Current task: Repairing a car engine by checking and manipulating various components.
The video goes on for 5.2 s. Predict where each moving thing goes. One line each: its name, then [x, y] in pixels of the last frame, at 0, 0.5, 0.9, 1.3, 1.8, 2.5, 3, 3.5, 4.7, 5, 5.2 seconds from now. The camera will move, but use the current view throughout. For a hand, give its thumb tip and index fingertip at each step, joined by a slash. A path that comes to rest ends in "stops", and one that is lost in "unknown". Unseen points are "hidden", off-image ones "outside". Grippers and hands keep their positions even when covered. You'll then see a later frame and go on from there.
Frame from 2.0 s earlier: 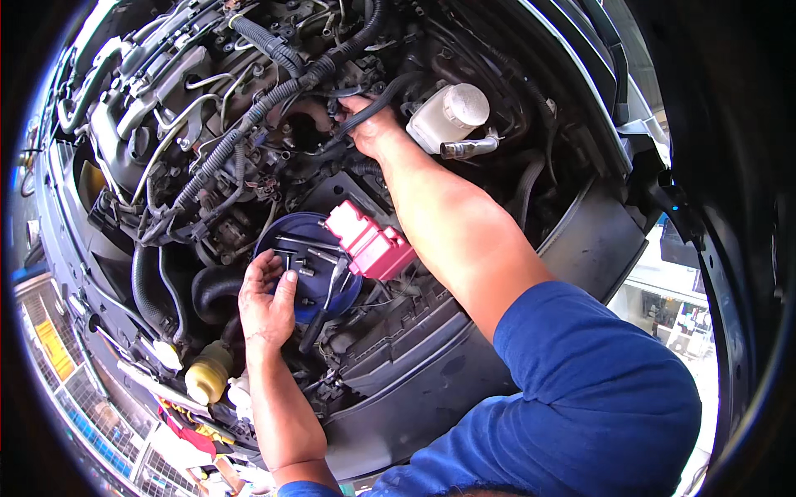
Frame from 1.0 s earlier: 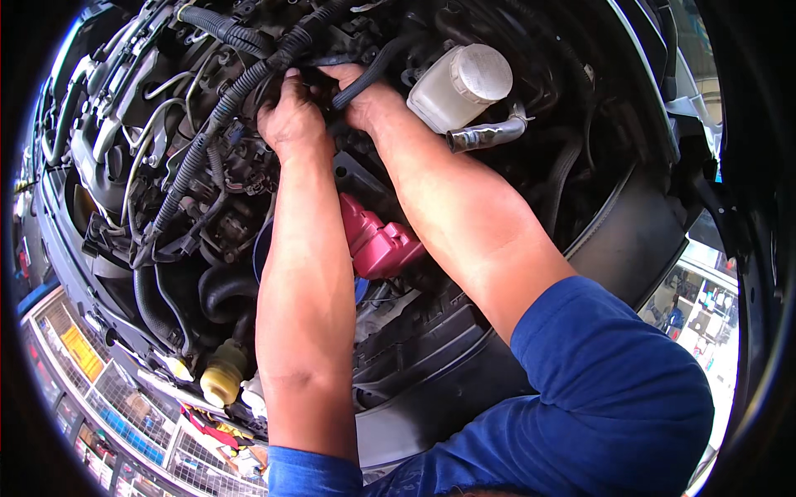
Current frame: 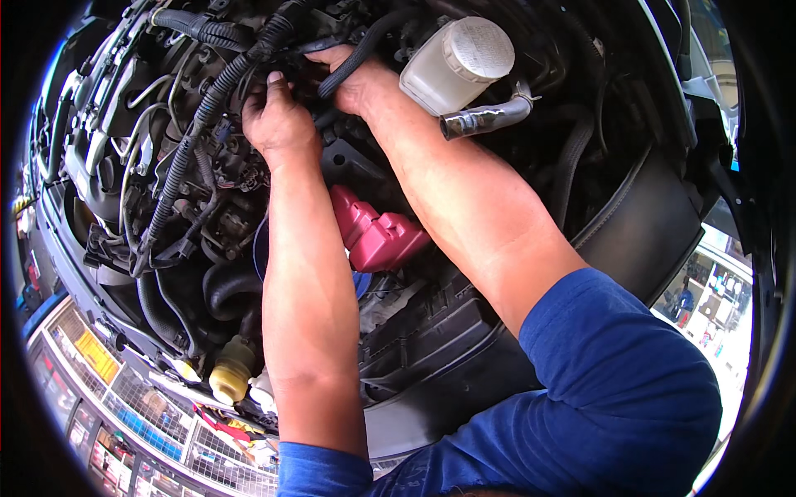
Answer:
chrome deep socket with extension bar: hidden hidden hidden hidden hidden hidden hidden [199, 409] [199, 409] [199, 385] [196, 386]
ratchet wrench with black handle: [333, 302] [333, 302] [333, 302] [333, 302] [333, 302] [333, 302] [333, 302] [325, 317] [333, 305] stops
left hand: [275, 69]/[274, 65] [274, 62]/[277, 59] [277, 66]/[282, 62] [268, 68]/[279, 59] [268, 73]/[278, 64] [314, 255]/[315, 244] [284, 271]/[288, 253] [312, 360]/[302, 340] [222, 402]/[235, 400] [215, 398]/[215, 404] [209, 408]/[213, 409]
right hand: [302, 51]/[293, 44] [302, 52]/[295, 44] [300, 46]/[288, 43] [284, 44]/[273, 46] [277, 58]/[276, 66] [343, 93]/[347, 96] [275, 204]/[276, 187] [300, 249]/[294, 244] [305, 358]/[287, 345] [328, 390]/[313, 374] [329, 395]/[306, 385]

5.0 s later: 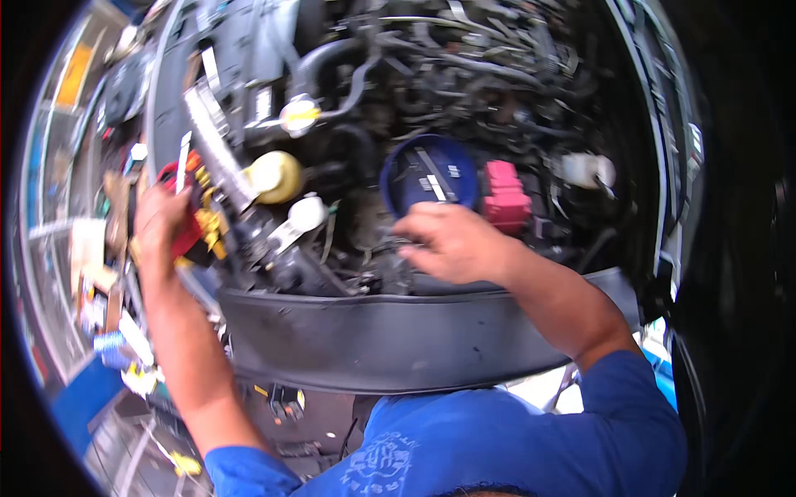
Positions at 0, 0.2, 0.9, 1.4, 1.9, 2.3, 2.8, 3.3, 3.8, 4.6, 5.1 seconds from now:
chrome deep socket with extension bar: [184, 163] [182, 159] [455, 196] [473, 188] [484, 173] [484, 159] [475, 161] [444, 126] [449, 108] [449, 110] [453, 121]
left hand: [183, 188]/[167, 195] [166, 187]/[162, 195] [384, 189]/[395, 181] [433, 171]/[436, 165] [446, 155]/[449, 156] [456, 128]/[462, 133] [454, 127]/[456, 135] [435, 98]/[442, 108] [444, 91]/[451, 94] [445, 91]/[449, 92] [448, 93]/[455, 103]
right hand: [409, 252]/[402, 233] [406, 256]/[398, 233] [460, 221]/[460, 214] [485, 207]/[485, 209] [494, 191]/[492, 197] [496, 178]/[494, 197] [488, 176]/[481, 195] [447, 151]/[435, 148] [446, 133]/[442, 133] [448, 130]/[460, 117] [452, 112]/[448, 89]

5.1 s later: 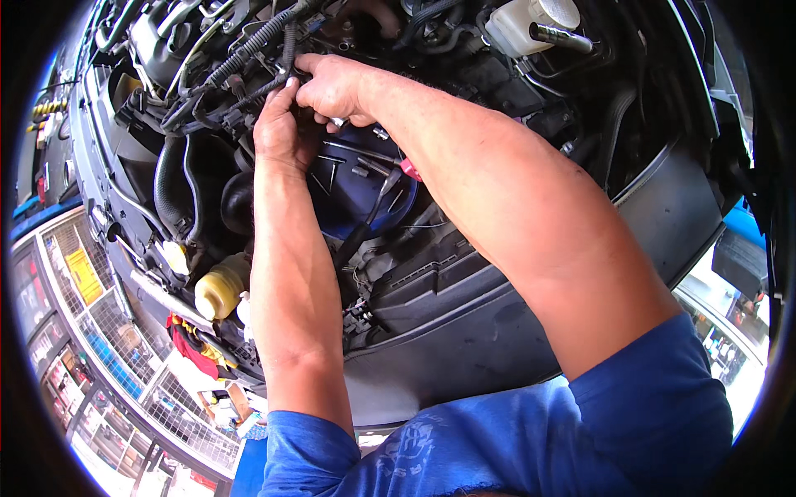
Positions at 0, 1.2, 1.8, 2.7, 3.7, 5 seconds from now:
chrome deep socket with extension bar: [313, 102] [319, 94] [261, 61] hidden [283, 57] [294, 72]
left hand: [283, 81]/[303, 80] [290, 92]/[300, 92] [259, 66]/[278, 56] [259, 61]/[268, 56] [289, 92]/[304, 98] [296, 69]/[303, 77]
right hand: [291, 104]/[281, 77] [323, 104]/[302, 79] [280, 89]/[277, 65] [269, 81]/[275, 62] [287, 65]/[305, 59] [302, 94]/[306, 94]

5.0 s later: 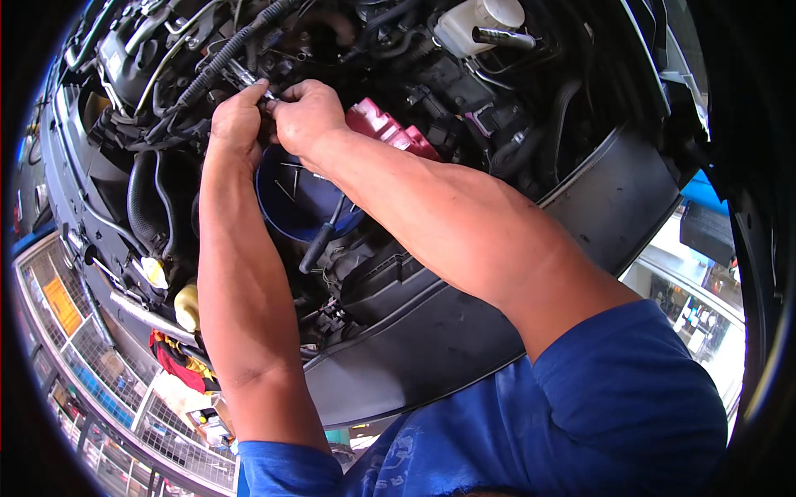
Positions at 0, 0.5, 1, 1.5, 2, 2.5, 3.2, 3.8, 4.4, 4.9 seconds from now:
chrome deep socket with extension bar: [257, 87] [255, 93] [246, 93] [242, 95] [241, 93] [245, 92] [243, 90] [286, 112] [380, 69] [419, 61]
left hand: [259, 83]/[266, 91] [265, 86]/[272, 97] [255, 93]/[271, 100] [253, 96]/[264, 104] [250, 96]/[260, 107] [252, 87]/[259, 101] [220, 140]/[228, 128] [232, 103]/[243, 97] [353, 32]/[362, 39] [365, 39]/[364, 48]
right hand: [266, 108]/[269, 108] [264, 107]/[265, 113] [261, 109]/[260, 123] [263, 104]/[259, 126] [256, 114]/[253, 131] [257, 103]/[254, 117] [241, 104]/[240, 116] [314, 123]/[313, 123] [380, 83]/[374, 41] [396, 63]/[391, 44]

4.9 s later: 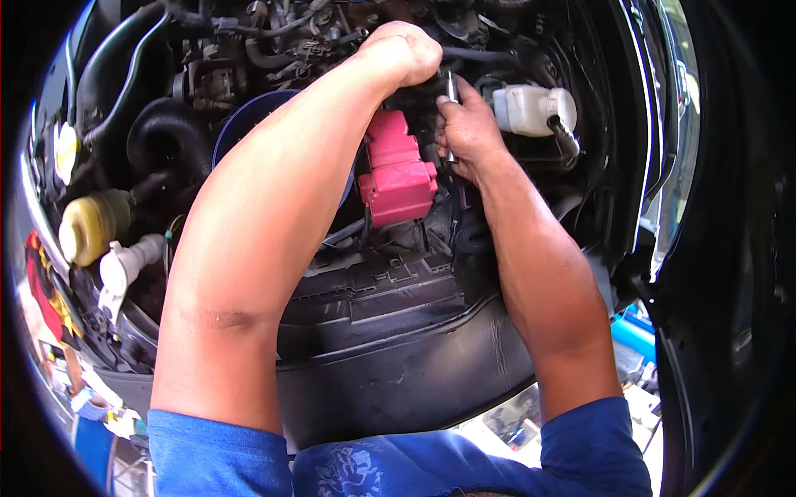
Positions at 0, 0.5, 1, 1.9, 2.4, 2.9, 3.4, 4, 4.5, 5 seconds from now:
chrome deep socket with extension bar: [451, 109] [446, 92] [441, 77] [462, 23] [458, 29] [454, 35] [451, 40] [456, 44] [450, 47] [463, 54]
left hand: [425, 59]/[413, 66] [434, 47]/[437, 43] [443, 40]/[446, 35] [464, 36]/[471, 35] [459, 31]/[457, 32] [456, 21]/[451, 29] [439, 39]/[445, 39] [444, 40]/[451, 42] [439, 40]/[441, 39] [381, 77]/[373, 46]
right hand: [433, 98]/[437, 79] [434, 57]/[433, 34] [436, 64]/[438, 66] [464, 53]/[462, 43] [467, 51]/[465, 40] [466, 45]/[463, 40] [459, 51]/[460, 47] [461, 46]/[459, 48] [452, 63]/[452, 64] [457, 63]/[457, 64]

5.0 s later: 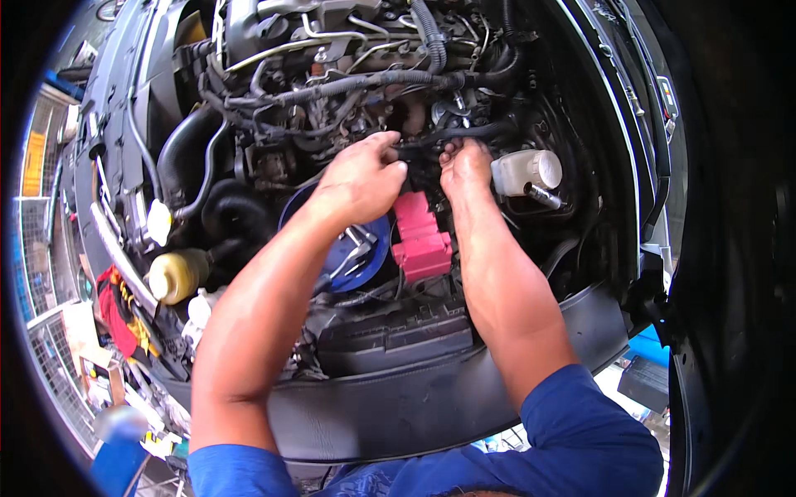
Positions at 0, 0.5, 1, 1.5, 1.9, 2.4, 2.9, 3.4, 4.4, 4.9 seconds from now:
left hand: [395, 165]/[387, 135] [165, 332]/[140, 313] [230, 329]/[188, 312] [215, 336]/[182, 319] [214, 331]/[182, 315] [208, 330]/[177, 313] unknown
right hand: [463, 132]/[463, 132] [475, 121]/[470, 117] [479, 114]/[473, 120] [470, 123]/[464, 124] [481, 114]/[472, 116] [478, 113]/[470, 116] [480, 115]/[474, 115] [474, 116]/[469, 117] stops

